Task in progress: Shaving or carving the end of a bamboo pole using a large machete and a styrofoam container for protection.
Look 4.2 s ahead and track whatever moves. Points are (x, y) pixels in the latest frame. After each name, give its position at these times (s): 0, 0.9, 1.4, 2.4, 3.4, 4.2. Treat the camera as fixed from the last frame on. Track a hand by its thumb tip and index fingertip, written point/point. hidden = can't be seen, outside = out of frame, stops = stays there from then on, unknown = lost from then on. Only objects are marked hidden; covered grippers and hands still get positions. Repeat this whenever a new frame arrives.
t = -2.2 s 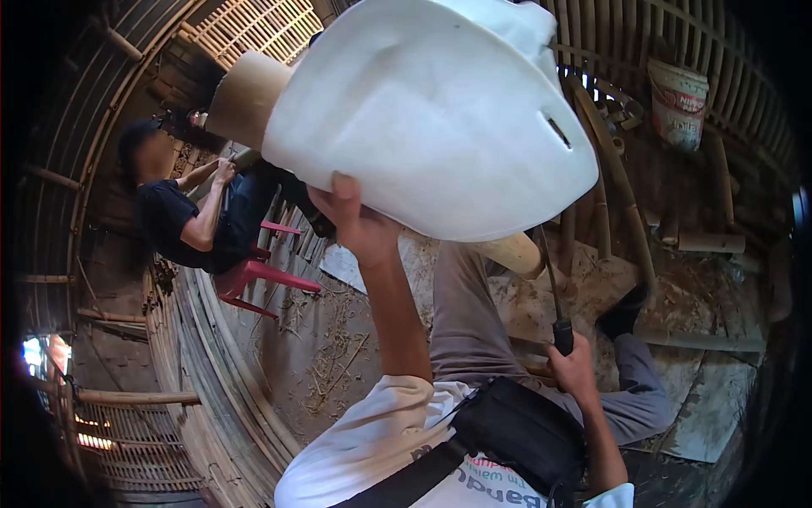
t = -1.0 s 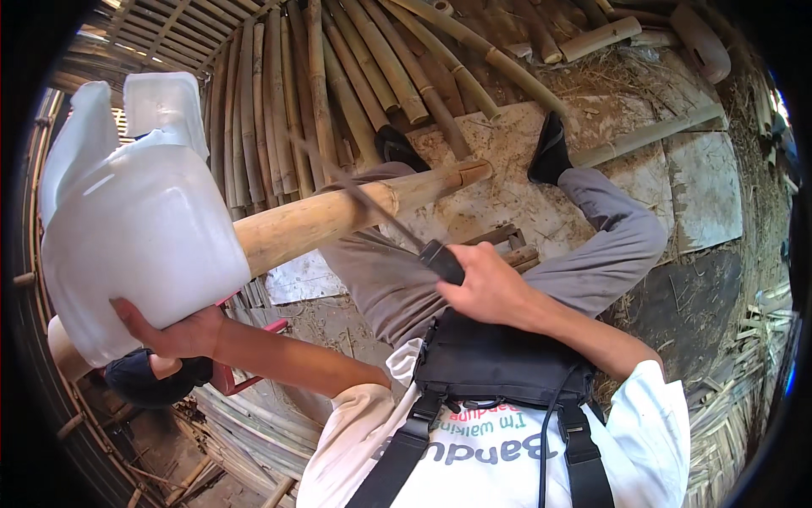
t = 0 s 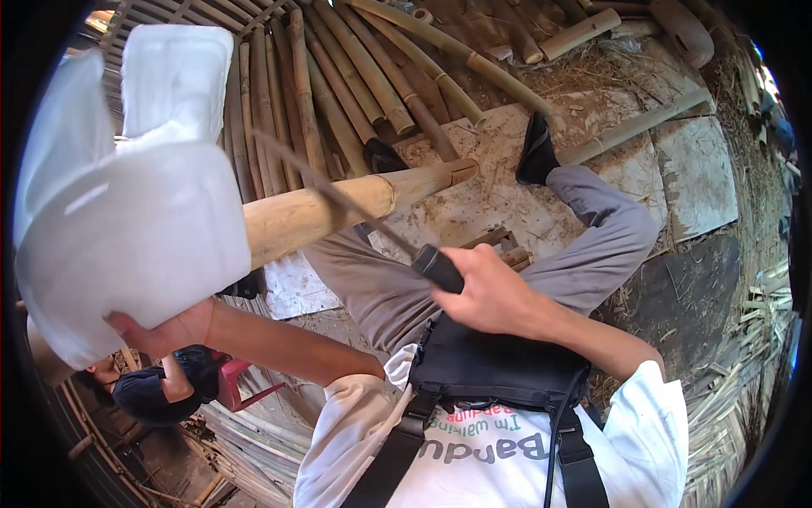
thick bamboo pole: (279, 225) (277, 224) (281, 229) (291, 232) (289, 255) (285, 230)
white styrofoam container: (133, 216) (132, 209) (135, 215) (173, 346) (164, 355) (152, 238)
black-handled machete: (378, 226) (393, 243) (365, 241) (445, 215) (400, 230) (413, 214)
left hand: (110, 314)/(90, 266) (103, 299)/(92, 263) (110, 305)/(98, 266) (103, 307)/(95, 279) (119, 325)/(110, 311) (121, 324)/(93, 271)
right hand: (438, 291)/(445, 280) (453, 306)/(460, 295) (437, 307)/(441, 294) (482, 275)/(492, 274) (442, 292)/(447, 280) (457, 271)/(469, 266)

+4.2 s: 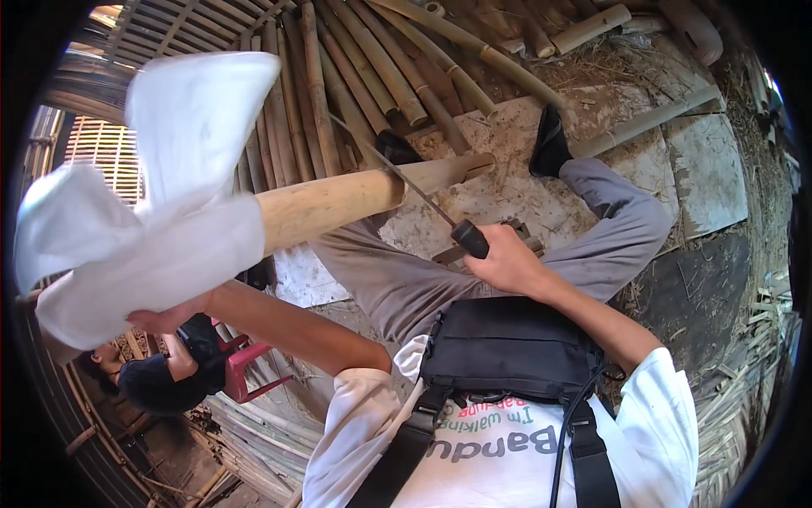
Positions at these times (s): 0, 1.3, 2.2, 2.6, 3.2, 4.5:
thick bamboo pole: (294, 213) (311, 212) (302, 224) (294, 237) (298, 244) (341, 239)
white styrofoam container: (159, 222) (157, 304) (211, 356) (211, 369) (213, 358) (244, 360)
black-handled machete: (425, 199) (425, 201) (438, 210) (419, 227) (455, 207) (464, 203)
left hand: (124, 308)/(98, 256) (111, 296)/(95, 247) (106, 287)/(107, 300) (107, 290)/(116, 312) (110, 298)/(122, 322) (118, 343)/(156, 392)
right hand: (470, 256)/(481, 252) (476, 259)/(487, 256) (477, 269)/(482, 264) (465, 281)/(468, 269) (495, 265)/(505, 266) (509, 257)/(521, 259)

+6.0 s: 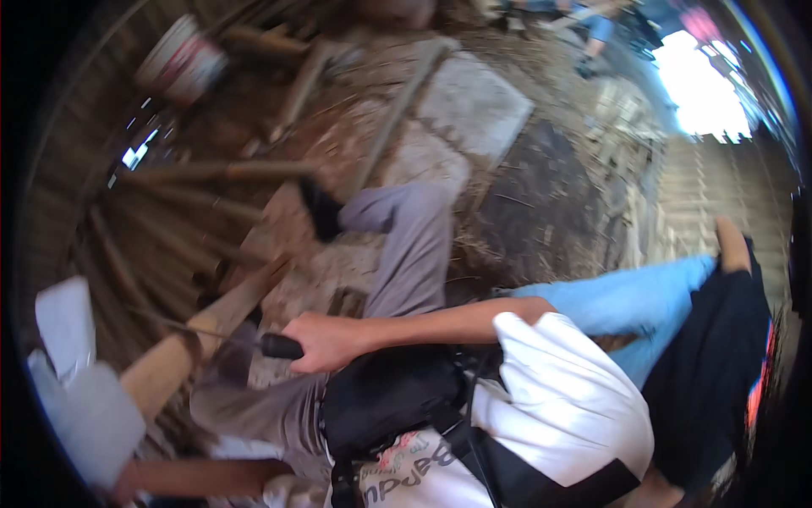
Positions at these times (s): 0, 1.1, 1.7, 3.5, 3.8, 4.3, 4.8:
thick bamboo pole: hidden (175, 418) (172, 406) hidden hidden (175, 447) hidden
white styrofoam container: hidden outside outside (110, 394) (118, 352) (97, 407) (183, 496)
black-handled machete: (218, 335) (269, 317) (237, 358) (280, 303) (268, 312) (254, 308) (253, 317)
right hand: (304, 360)/(312, 356) (321, 343)/(326, 336) (308, 376)/(312, 365) (326, 322)/(334, 313) (314, 334)/(323, 327) (305, 334)/(310, 325) (305, 340)/(302, 333)

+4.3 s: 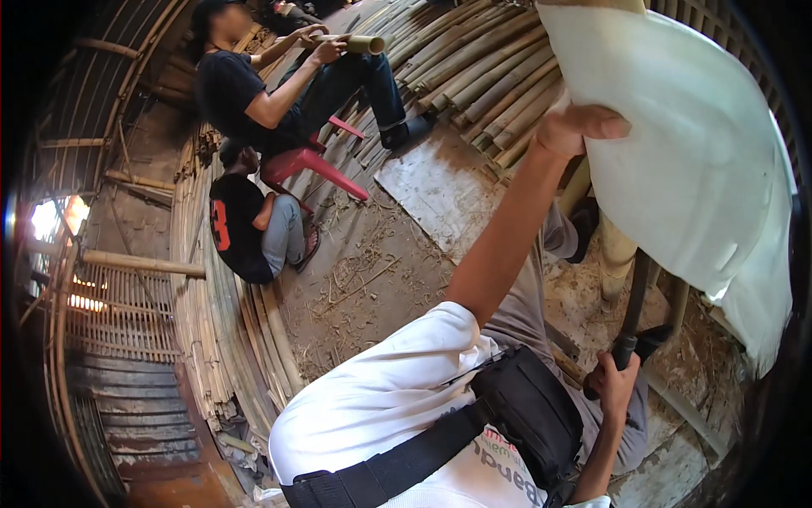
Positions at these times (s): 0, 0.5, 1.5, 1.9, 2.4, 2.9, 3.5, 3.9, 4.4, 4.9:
thick bamboo pole: (614, 241) (440, 10) (593, 227) (574, 220) (584, 224) (611, 191) (650, 169) (626, 168) (650, 189) (662, 198)
white styrofoam container: (679, 165) (559, 213) (476, 221) (453, 183) (471, 124) (608, 54) (659, 47) (631, 39) (666, 69) (689, 69)
black-handled machete: (633, 311) (625, 307) (609, 298) (609, 315) (613, 300) (629, 294) (638, 253) (626, 241) (632, 264) (645, 292)
left hand: (615, 131)/(634, 57) (528, 119)/(593, 71) (474, 83)/(529, 63) (467, 39)/(492, 59) (463, 45)/(512, 34) (573, 26)/outside (671, 26)/(634, 0) (633, 19)/outside (669, 36)/(660, 12) (682, 41)/(643, 1)
right hand: (601, 354)/(608, 361) (592, 348)/(595, 343) (586, 356)/(587, 356) (582, 363)/(583, 362) (589, 351)/(590, 356) (604, 346)/(604, 357) (605, 324)/(609, 332) (606, 323)/(607, 326) (604, 327)/(604, 334) (615, 342)/(613, 354)

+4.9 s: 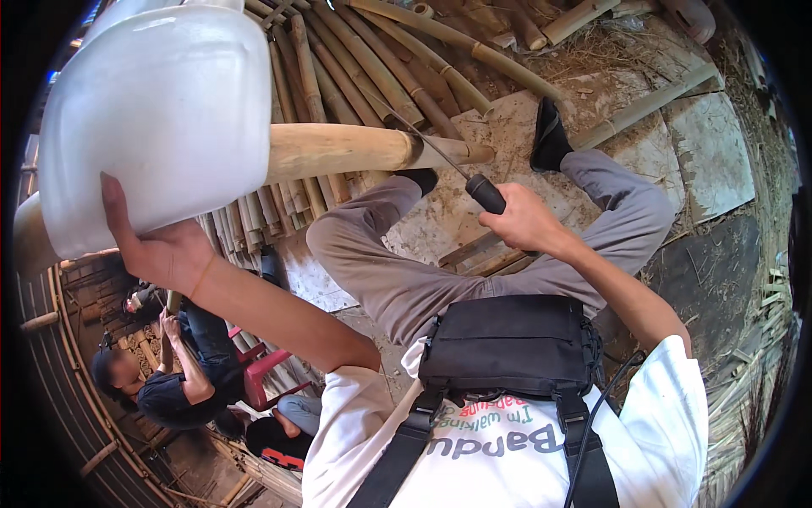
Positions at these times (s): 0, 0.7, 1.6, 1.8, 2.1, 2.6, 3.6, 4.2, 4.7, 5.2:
thick bamboo pole: (298, 151) (284, 156) (288, 169) (295, 166) (290, 170) (301, 182) (270, 168) (245, 196) (227, 220) (230, 239)
white styrofoam container: (155, 121) (150, 136) (147, 157) (153, 149) (148, 161) (154, 200) (145, 172) (153, 192) (148, 203) (147, 208)
black-handled machete: (447, 159) (435, 160) (402, 179) (455, 177) (410, 188) (448, 182) (442, 165) (400, 153) (428, 155) (420, 158)
left hand: (104, 188)/(105, 171) (103, 187)/(107, 195) (132, 207)/(131, 186) (134, 208)/(129, 185) (128, 216)/(122, 193) (143, 270)/(115, 206) (144, 175)/(121, 188) (151, 178)/(124, 209) (148, 190)/(131, 209) (158, 197)/(140, 211)
right hand: (486, 218)/(503, 221) (475, 222)/(490, 222) (469, 253)/(477, 246) (483, 243)/(494, 242) (469, 253)/(479, 247) (483, 243)/(496, 245) (477, 230)/(493, 236) (461, 240)/(474, 240) (479, 225)/(488, 226) (482, 234)/(495, 231)

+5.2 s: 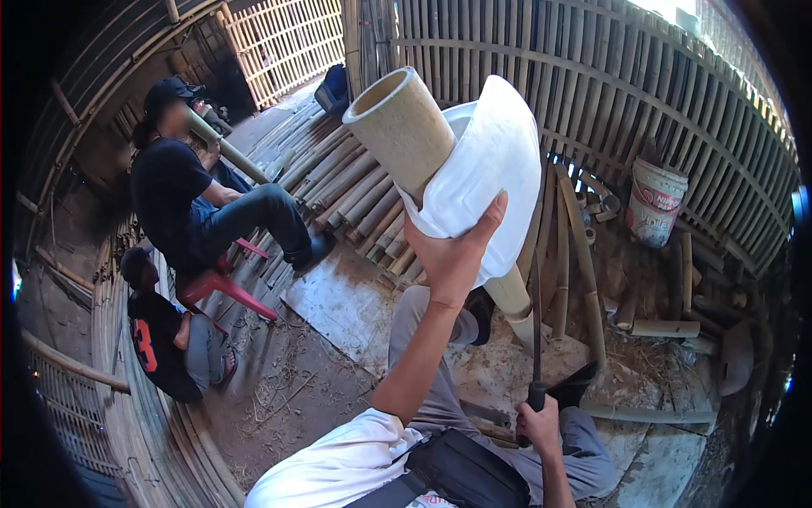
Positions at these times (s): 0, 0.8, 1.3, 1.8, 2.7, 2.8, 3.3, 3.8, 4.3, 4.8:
thick bamboo pole: (501, 282) (456, 177) (439, 176) (437, 187) (462, 287) (458, 281) (467, 294) (492, 304) (495, 308) (517, 286)
white styrofoam container: (480, 184) (511, 189) (498, 179) (499, 192) (407, 180) (411, 173) (396, 192) (399, 275) (401, 278) (486, 198)
black-handled machete: (537, 337) (545, 344) (540, 337) (542, 343) (519, 347) (515, 340) (517, 342) (515, 358) (533, 368) (539, 360)
left hand: (504, 203)/(464, 169) (536, 229)/(495, 189) (518, 218)/(479, 185) (520, 236)/(475, 194) (350, 219)/(366, 168) (356, 212)/(365, 166) (353, 213)/(374, 165) (388, 213)/(418, 204) (384, 219)/(428, 197) (498, 192)/(462, 163)
right hand: (519, 406)/(528, 412) (526, 412)/(535, 414) (518, 407)/(525, 413) (520, 410)/(529, 413) (502, 410)/(505, 414) (507, 403)/(511, 406) (508, 406)/(513, 412) (515, 421)/(521, 424) (520, 421)/(523, 425) (514, 406)/(515, 412)

